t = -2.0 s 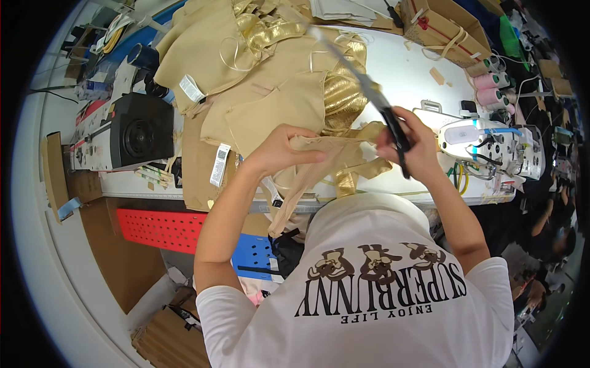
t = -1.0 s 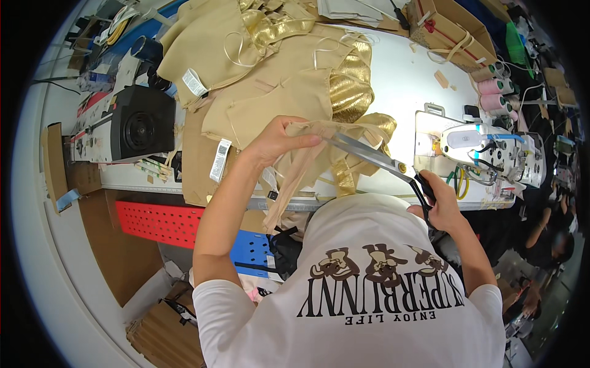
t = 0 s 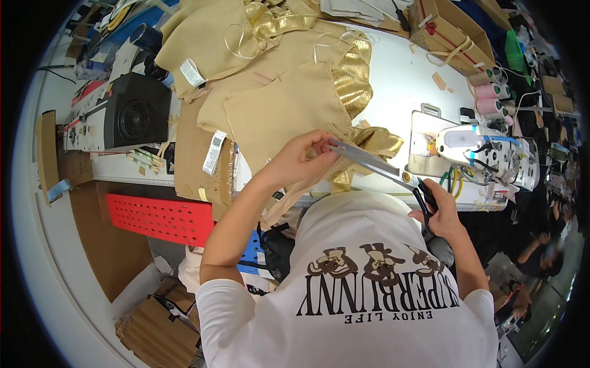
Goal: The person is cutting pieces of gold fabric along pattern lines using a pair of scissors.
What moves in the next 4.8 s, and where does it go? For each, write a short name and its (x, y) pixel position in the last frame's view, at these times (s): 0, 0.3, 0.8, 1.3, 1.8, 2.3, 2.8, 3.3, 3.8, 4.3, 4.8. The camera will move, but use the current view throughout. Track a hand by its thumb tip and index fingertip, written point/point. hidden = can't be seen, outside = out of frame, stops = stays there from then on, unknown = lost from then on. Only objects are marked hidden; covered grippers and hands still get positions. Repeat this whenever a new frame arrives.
large black-handled tailor's scissors: (398, 178) (400, 180) (401, 180) (399, 174) (392, 166) (389, 165) (387, 169) (384, 169) (388, 177) (395, 145) (326, 132)
left hand: (337, 161)/(336, 148) (336, 158)/(335, 148) (323, 150)/(318, 143) (326, 151)/(319, 137) (328, 155)/(320, 136) (331, 157)/(324, 137) (332, 154)/(325, 140) (337, 155)/(328, 138) (338, 154)/(326, 139) (337, 160)/(335, 143) (330, 153)/(337, 132)
right hand: (408, 217)/(426, 181) (408, 222)/(426, 187) (410, 223)/(427, 187) (407, 217)/(425, 178) (402, 210)/(420, 168) (398, 210)/(415, 167) (398, 205)/(411, 172) (398, 202)/(407, 172) (397, 204)/(403, 182) (402, 190)/(416, 161) (351, 174)/(355, 142)

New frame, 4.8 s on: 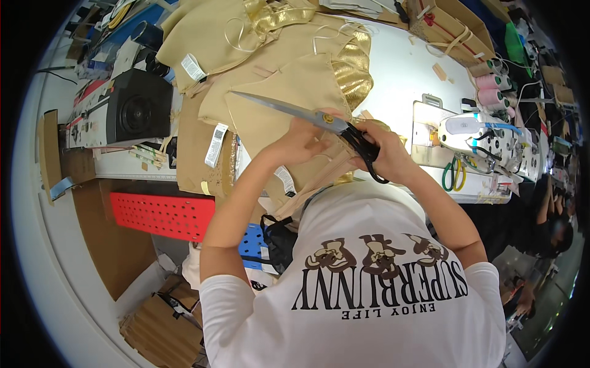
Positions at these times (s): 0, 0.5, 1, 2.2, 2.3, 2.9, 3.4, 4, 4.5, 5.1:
large black-handled tailor's scissors: (327, 121) (324, 101) (328, 101) (396, 164) (400, 166) (403, 168) (392, 166) (391, 171) (309, 111) (309, 111)
beige zippered garment with gold ruffles: (304, 124) (303, 133) (303, 136) (298, 130) (299, 130) (298, 130) (298, 129) (297, 128) (296, 131) (293, 134)
left hand: (332, 142)/(338, 121) (338, 149)/(339, 135) (336, 153)/(332, 141) (322, 149)/(328, 132) (323, 150)/(329, 131) (321, 149)/(326, 133) (324, 151)/(329, 136) (325, 149)/(327, 134) (325, 151)/(325, 137) (325, 139)/(331, 137)
right hand: (353, 162)/(356, 130) (347, 150)/(349, 119) (347, 147)/(348, 118) (412, 209)/(428, 173) (416, 212)/(432, 175) (418, 212)/(433, 175) (409, 210)/(423, 172) (404, 204)/(411, 177) (344, 151)/(343, 115) (334, 158)/(336, 122)

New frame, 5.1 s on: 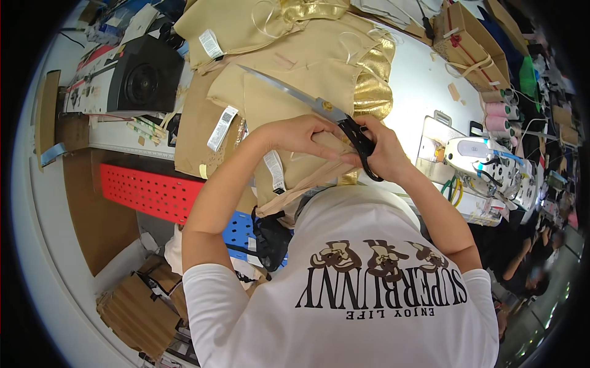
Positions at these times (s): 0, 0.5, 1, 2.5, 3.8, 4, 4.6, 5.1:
large black-handled tailor's scissors: (327, 109) (327, 112) (327, 110) (394, 163) (387, 169) (386, 169) (384, 175) (395, 134)
beige zippered garment with gold ruffles: (307, 130) (307, 130) (308, 130) (310, 126) (308, 121) (308, 121) (310, 118) (311, 122)
left hand: (340, 141)/(344, 139) (337, 163)/(338, 147) (339, 162)/(335, 147) (335, 153)/(343, 136) (333, 163)/(342, 148) (335, 163)/(342, 149) (343, 159)/(347, 144) (340, 157)/(341, 148)
right hand: (345, 160)/(352, 125) (344, 159)/(352, 125) (349, 158)/(356, 126) (401, 208)/(424, 167) (399, 213)/(410, 169) (398, 214)/(409, 169) (398, 201)/(404, 180) (400, 177)/(412, 150)

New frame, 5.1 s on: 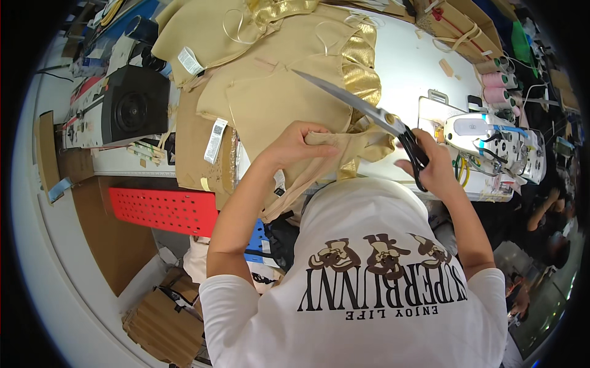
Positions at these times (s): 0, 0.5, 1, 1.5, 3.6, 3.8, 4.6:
large black-handled tailor's scissors: (387, 121) (317, 127) (402, 36) (356, 80) (407, 100) (408, 116) (402, 129)
beige zippered garment with gold ruffles: (300, 122) (296, 119) (297, 115) (295, 118) hidden hidden (237, 6)
beige zippered garment with gold ruffles: (267, 63) (267, 63) (267, 63) (267, 63) (267, 63) (267, 63) (291, 92)
left hand: (333, 153)/(333, 143) (335, 164)/(327, 149) (275, 160)/(258, 154) (332, 135)/(331, 122) unknown
right hand: (398, 166)/(407, 136) (347, 164)/(346, 134) (384, 107)/(387, 74) (345, 121)/(354, 107) (396, 140)/(411, 123) (399, 151)/(412, 136) (396, 158)/(407, 148)

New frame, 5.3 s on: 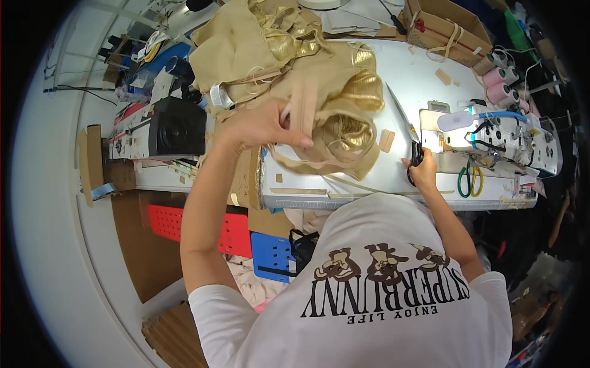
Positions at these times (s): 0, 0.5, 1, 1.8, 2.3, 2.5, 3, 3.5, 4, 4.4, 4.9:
large black-handled tailor's scissors: (411, 134) (408, 132) (402, 127) stops
beige zippered garment with gold ruffles: (318, 124) (332, 146) (328, 138) (319, 154) (317, 157) (317, 156) stops
left hand: (308, 146)/(308, 127) (325, 143)/(325, 122) (318, 138)/(315, 105) (312, 176)/(311, 151) (339, 159)/(339, 158) (333, 160)/(329, 154) (327, 155)/(328, 149) (316, 154)/(323, 144) (323, 147)/(327, 140) (328, 144)/(330, 139) (332, 145)/(335, 139)
right hand: (404, 160)/(419, 151) (406, 164)/(420, 142) (325, 105)/(325, 103) (341, 158)/(336, 142) (341, 166)/(341, 154) (339, 158)/(339, 149) (340, 144)/(337, 134) (356, 147)/(340, 142) (335, 137)/(331, 136) stops

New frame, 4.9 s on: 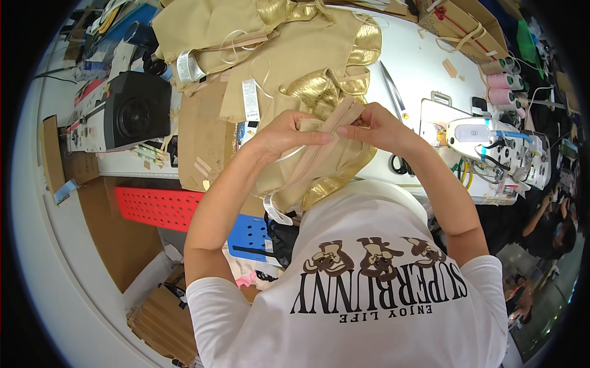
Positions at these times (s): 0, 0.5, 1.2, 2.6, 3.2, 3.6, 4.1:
beige zippered garment with gold ruffles: (313, 144) (314, 145) (311, 145) (295, 138) (298, 143) (315, 140) (325, 145)
left hand: (332, 140)/(332, 129) (330, 139)/(328, 128) (310, 134)/(310, 122) (298, 117)/(288, 96) (303, 118)/(291, 97) (318, 118)/(302, 105) (332, 126)/(324, 115)
right hand: (339, 132)/(333, 128) (340, 124)/(339, 130) (403, 166)/(403, 163) (498, 185)/(502, 183) (503, 181)/(507, 183) (498, 182)/(498, 182) (500, 194)/(499, 195)

